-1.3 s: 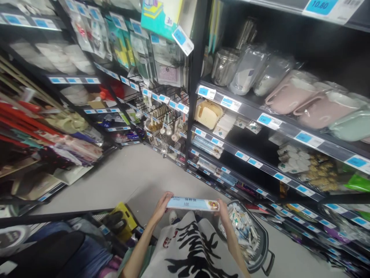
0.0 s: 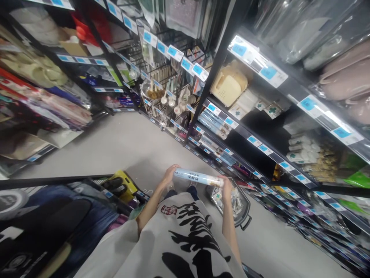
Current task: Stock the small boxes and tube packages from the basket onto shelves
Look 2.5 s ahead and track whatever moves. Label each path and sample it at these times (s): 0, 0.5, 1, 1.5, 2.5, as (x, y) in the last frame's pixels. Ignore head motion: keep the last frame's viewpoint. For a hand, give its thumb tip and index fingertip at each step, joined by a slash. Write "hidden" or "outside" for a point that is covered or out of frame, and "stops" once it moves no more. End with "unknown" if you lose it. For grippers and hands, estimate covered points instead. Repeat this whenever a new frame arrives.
long light-blue and white tube package: (199, 178) (199, 182) (197, 181) (188, 178) (188, 179)
left hand: (176, 170)/(180, 170) (179, 169)/(178, 166) (174, 169)/(174, 167) (167, 163)/(166, 160) (167, 162)/(164, 160)
right hand: (225, 181)/(219, 178) (224, 185)/(222, 181) (223, 183)/(221, 182) (210, 182)/(207, 182) (212, 190)/(209, 182)

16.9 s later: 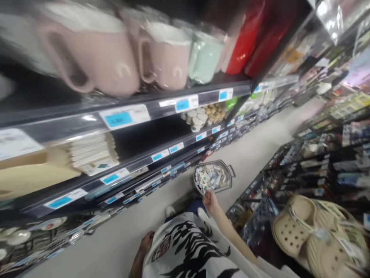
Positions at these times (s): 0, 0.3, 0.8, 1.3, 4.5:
left hand: (160, 233)/(159, 233) (166, 228)/(165, 227) (183, 215)/(185, 216) (217, 182)/(217, 184) (147, 208)/(150, 202)
right hand: (204, 190)/(210, 197) (208, 185)/(212, 189) (224, 182)/(224, 186) (225, 182)/(227, 183) (155, 205)/(156, 201)

